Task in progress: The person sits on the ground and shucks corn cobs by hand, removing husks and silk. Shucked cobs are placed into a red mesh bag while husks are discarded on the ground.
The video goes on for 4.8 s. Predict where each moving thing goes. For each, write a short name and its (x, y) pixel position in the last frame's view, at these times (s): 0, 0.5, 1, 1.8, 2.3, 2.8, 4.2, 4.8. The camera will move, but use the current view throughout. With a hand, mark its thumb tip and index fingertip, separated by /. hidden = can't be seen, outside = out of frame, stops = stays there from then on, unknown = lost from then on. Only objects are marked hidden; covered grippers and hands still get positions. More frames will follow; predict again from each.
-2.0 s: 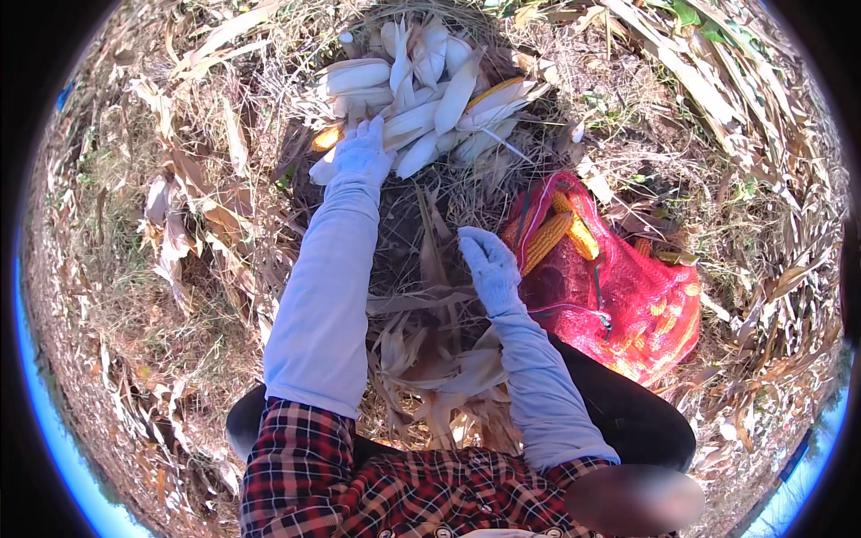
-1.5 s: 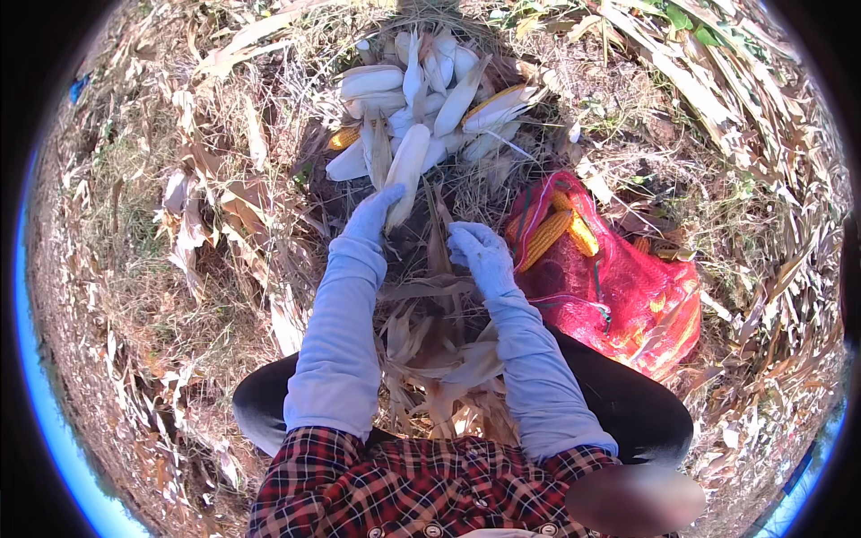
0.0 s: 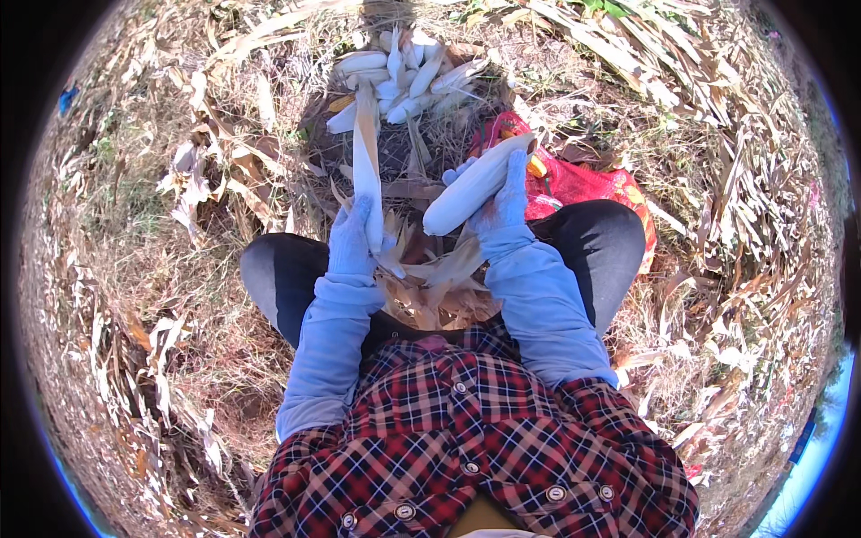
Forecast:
large ear of corn: (476, 186) (461, 167) (436, 184) (445, 200) (445, 204) (423, 200) (410, 188) (414, 183)
left hand: (364, 202)/(373, 197) (457, 227)/(445, 201) (431, 218)/(418, 193) (422, 225)/(422, 210) (421, 225)/(425, 211) (408, 193)/(425, 195) (389, 176)/(389, 170) (385, 183)/(385, 169)
right hand: (523, 152)/(485, 149) (500, 145)/(446, 144) (477, 141)/(450, 131) (477, 136)/(458, 132) (486, 136)/(467, 134) (479, 144)/(454, 136) (443, 169)/(401, 171) (411, 192)/(403, 169)

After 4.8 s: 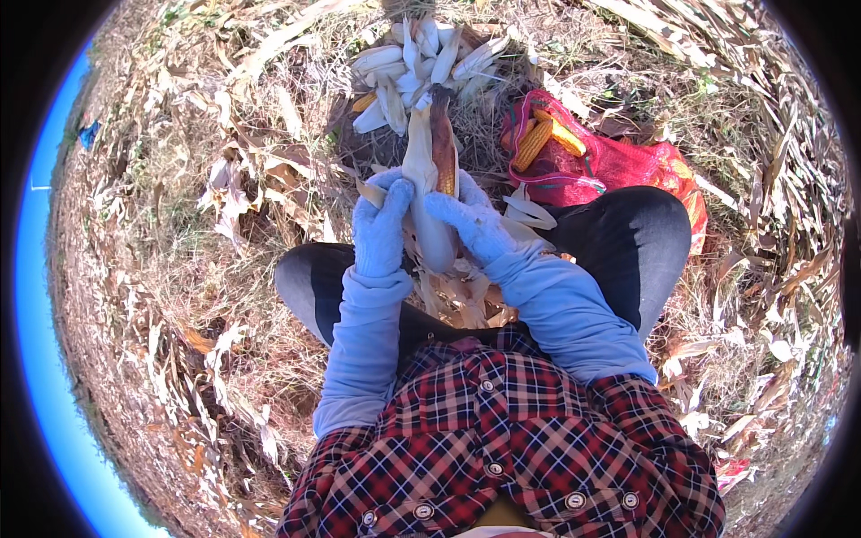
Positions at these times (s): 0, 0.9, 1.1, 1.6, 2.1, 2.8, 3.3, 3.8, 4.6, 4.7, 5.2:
large ear of corn: (435, 183) (433, 189) (434, 191) (446, 188) (450, 190) (461, 175) (487, 177) (503, 165) (490, 168) (485, 171) (551, 167)
broad cream corn husk: hidden hidden hidden hidden hidden (429, 169) (396, 182) (431, 145) (333, 143) (325, 149) (333, 121)
left hand: (404, 188)/(403, 172) (403, 160)/(400, 149) (407, 164)/(401, 153) (429, 179)/(425, 159) (433, 179)/(431, 153) (409, 162)/(403, 149) (342, 153)/(346, 147) (451, 200)/(432, 166) (373, 173)/(388, 159) (372, 172)/(390, 161) (344, 167)/(374, 156)
right hand: (429, 196)/(422, 169) (428, 205)/(431, 184) (433, 197)/(434, 173) (441, 176)/(447, 145) (447, 168)/(445, 143) (449, 176)/(453, 152) (536, 130)/(520, 115) (565, 118)/(543, 109) (512, 138)/(490, 142) (512, 139)/(490, 146) (558, 132)/(541, 130)

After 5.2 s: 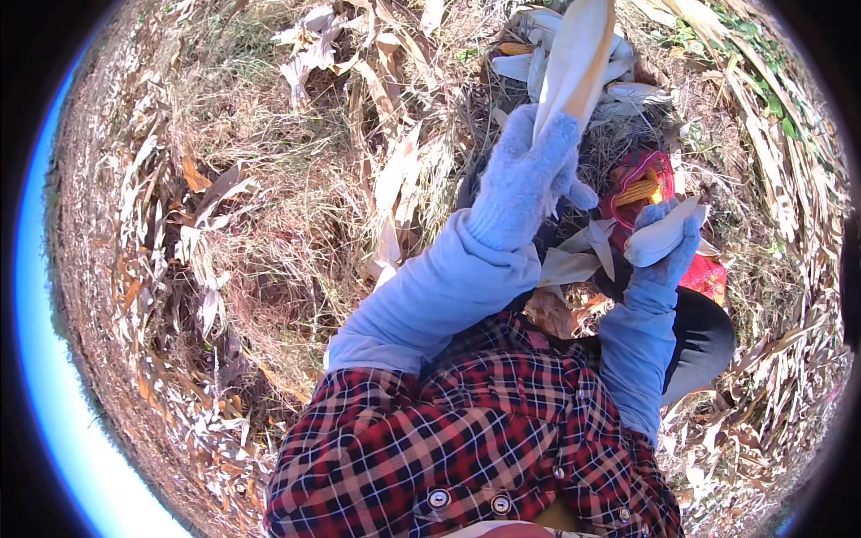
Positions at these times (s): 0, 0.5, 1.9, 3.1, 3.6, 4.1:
large ear of corn: (665, 234) (668, 235) (627, 214) (632, 208) (688, 248) (645, 227)
broad cream corn husk: (576, 65) (348, 147) hidden hidden hidden hidden
curled white corn husk: (723, 256) (723, 256) (723, 256) (736, 233) (771, 324) hidden
tuft of reddish corn silk: hidden hidden (680, 169) (660, 175) (747, 197) (711, 175)
left hand: (558, 112)/(577, 123) (343, 173)/(342, 177) (595, 164)/(604, 164) (676, 208)/(686, 212) (695, 168)/(692, 177) (631, 257)/(628, 211)
right hand: (692, 217)/(674, 199) (697, 215)/(681, 192) (647, 215)/(630, 185) (636, 222)/(631, 197) (723, 269)/(674, 210) (698, 235)/(658, 183)

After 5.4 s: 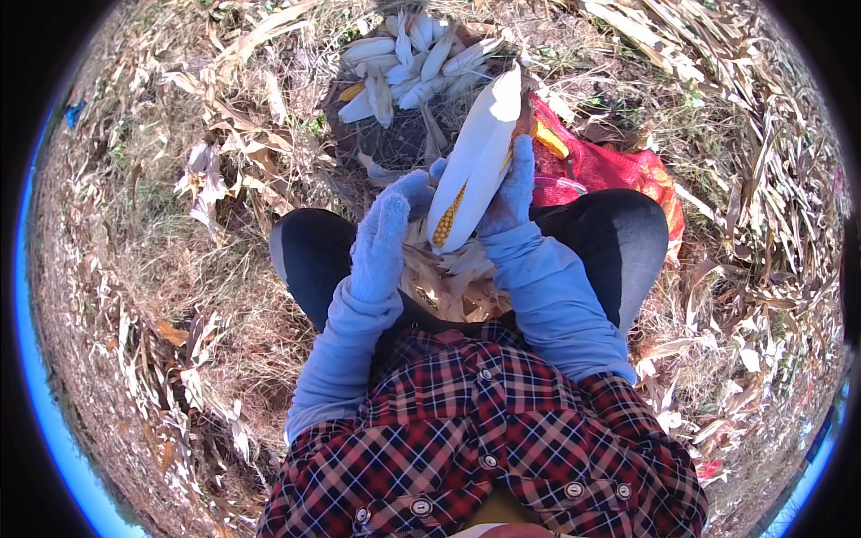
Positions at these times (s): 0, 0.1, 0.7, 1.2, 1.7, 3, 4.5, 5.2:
large ear of corn: (475, 164) (470, 164) (466, 168) (461, 185) (434, 158) (479, 174) (547, 139) (547, 139)
thin inner corn husk: hidden (470, 145) (310, 149) (367, 127) hidden hidden hidden hidden
tuft of reddish corn silk: (525, 108) (520, 110) (505, 120) (485, 127) (483, 121) (541, 128) (525, 148) (514, 153)
left hand: (402, 203)/(416, 171) (438, 213)/(425, 167) (348, 168)/(372, 160) (377, 166)/(392, 184) (439, 194)/(413, 160) (424, 237)/(418, 212) (580, 197)/(572, 180) (619, 184)/(616, 186)
right hand: (529, 139)/(466, 130) (522, 137)/(467, 126) (494, 136)/(456, 141) (488, 134)/(461, 141) (501, 136)/(451, 128) (495, 145)/(483, 145) (500, 167)/(493, 163) (493, 170)/(477, 173)

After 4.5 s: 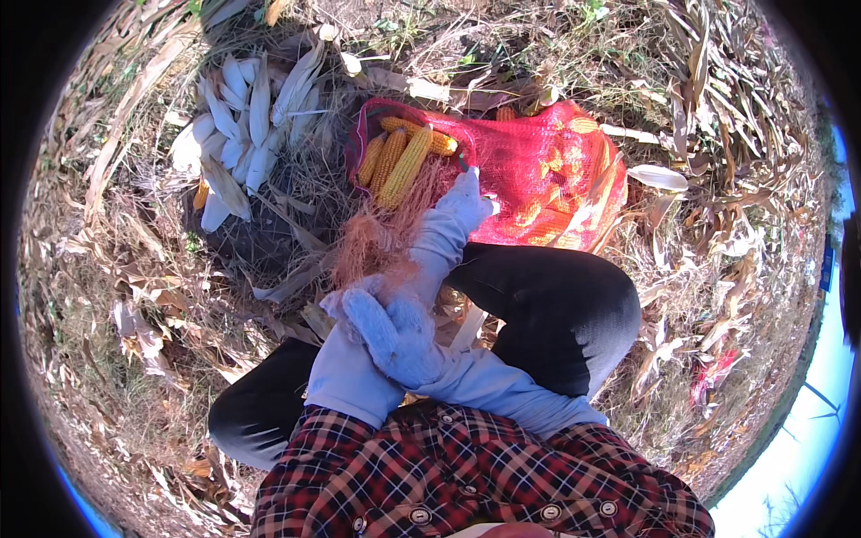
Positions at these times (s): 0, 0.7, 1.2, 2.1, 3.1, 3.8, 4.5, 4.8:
small ear of corn: (225, 187) (225, 187) (225, 187) (230, 186) (285, 297) (287, 302) (291, 294) (301, 296)
tuft of reddish corn silk: (374, 249) (364, 262) (373, 258) (342, 300) (327, 277) (320, 293) (309, 283) (322, 246)
small white husk leaf: hidden hidden hidden (388, 256) (385, 303) (375, 313) (364, 325) (371, 292)
left hand: (489, 196)/(475, 175) (530, 184)/(528, 181) (398, 223)/(386, 198) (252, 194)/(243, 208) (281, 302)/(269, 277) (256, 299)/(258, 284) (267, 294)/(263, 281) (260, 308)/(260, 287)
right hand: (352, 307)/(344, 296) (346, 312)/(332, 320) (351, 303)/(341, 307) (351, 361)/(346, 332) (308, 325)/(316, 290) (315, 338)/(303, 312) (287, 337)/(288, 301) (310, 291)/(307, 276)

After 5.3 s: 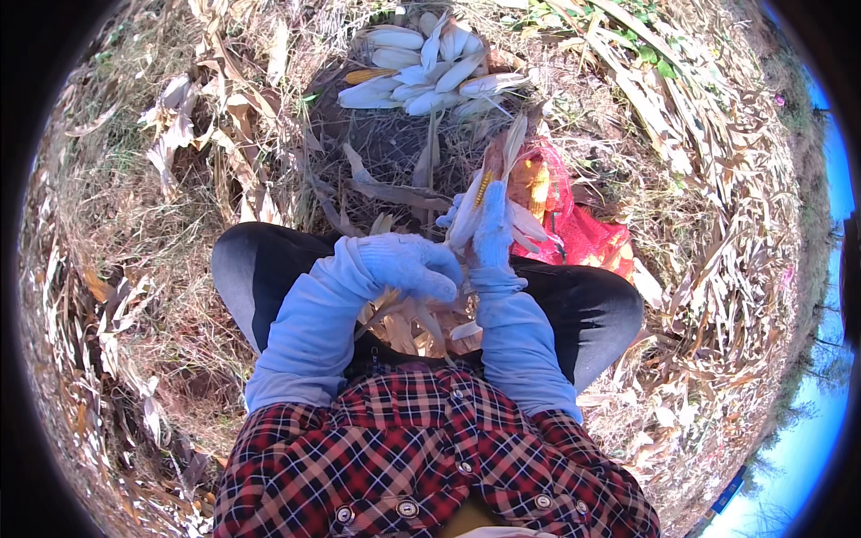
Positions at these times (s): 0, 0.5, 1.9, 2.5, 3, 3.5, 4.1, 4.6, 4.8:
small ear of corn: (484, 192) (443, 209) (478, 209) (448, 228) (422, 232) (422, 134) (531, 206) stops
tuft of reddish corn silk: (518, 159) (473, 174) (510, 177) (508, 197) (500, 194) (508, 193) (488, 196) (451, 214) (405, 180)
small white husk leaf: (526, 222) (505, 213) (527, 223) (527, 219) (541, 221) (548, 222) (502, 227) (402, 182) (357, 155)
left hand: (452, 284)/(459, 286) (433, 181)/(436, 183) (414, 201)/(402, 201) (442, 221)/(426, 201) (423, 224)/(427, 188) (440, 156)/(435, 125) (486, 222)/(484, 216) (412, 211)/(412, 208) (375, 184)/(374, 181)
right hand: (497, 185)/(470, 183) (464, 197)/(425, 200) (502, 191)/(479, 185) (484, 193)/(474, 187) (474, 193)/(474, 186) (483, 197)/(466, 204) (448, 206)/(461, 190) (402, 247)/(406, 220) (405, 259)/(406, 221)

